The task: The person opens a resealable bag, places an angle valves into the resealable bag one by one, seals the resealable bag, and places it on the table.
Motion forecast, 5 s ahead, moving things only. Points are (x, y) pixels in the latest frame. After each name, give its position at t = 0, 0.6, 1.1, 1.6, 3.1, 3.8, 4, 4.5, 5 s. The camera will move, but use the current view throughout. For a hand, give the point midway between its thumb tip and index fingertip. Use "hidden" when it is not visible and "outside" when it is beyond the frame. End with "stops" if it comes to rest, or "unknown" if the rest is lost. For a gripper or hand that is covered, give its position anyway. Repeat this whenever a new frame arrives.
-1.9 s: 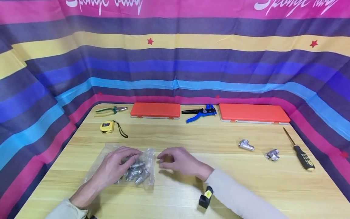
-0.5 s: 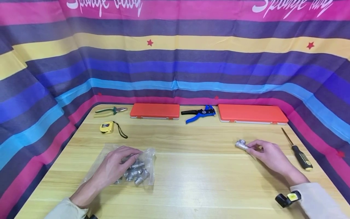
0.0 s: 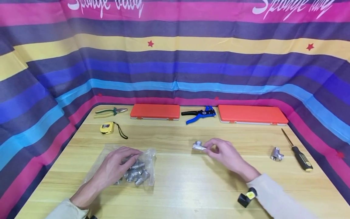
silver angle valve: (200, 147) (147, 164) hidden hidden hidden hidden hidden hidden hidden
silver angle valve: (277, 155) (277, 155) (277, 155) (277, 155) (237, 146) (159, 163) (151, 163) hidden hidden
right hand: (204, 152) (152, 167) (156, 163) (235, 144) (239, 148) (160, 166) (149, 166) (136, 164) (144, 183)

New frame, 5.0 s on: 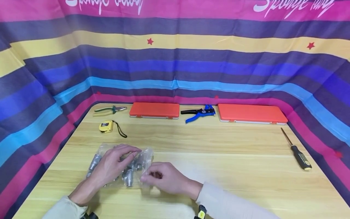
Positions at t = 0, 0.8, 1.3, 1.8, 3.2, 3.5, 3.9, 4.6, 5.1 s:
clear resealable plastic bag: (126, 167) (127, 169) (129, 169) (161, 153) (186, 141) (186, 142) (188, 140) (187, 142) (184, 146)
left hand: (136, 154) (151, 150) (150, 145) (153, 121) (161, 126) (159, 126) (162, 124) (163, 125) (170, 127)
right hand: (143, 183) (144, 193) (157, 185) (194, 149) (215, 118) (217, 117) (221, 119) (218, 116) (176, 126)

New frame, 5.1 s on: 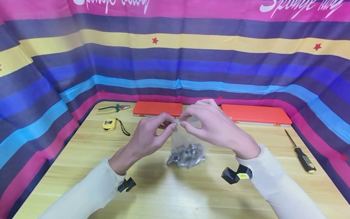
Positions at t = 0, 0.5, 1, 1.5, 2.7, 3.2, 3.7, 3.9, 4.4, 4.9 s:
clear resealable plastic bag: (189, 145) (188, 144) (188, 144) (188, 144) (191, 144) (188, 140) (189, 141) (189, 143) (198, 160) (191, 160)
left hand: (175, 126) (173, 126) (172, 129) (171, 129) (168, 126) (161, 124) (165, 124) (166, 127) (175, 137) (169, 130)
right hand: (180, 124) (179, 125) (180, 127) (187, 127) (226, 126) (240, 119) (218, 116) (221, 121) (227, 127) (208, 126)

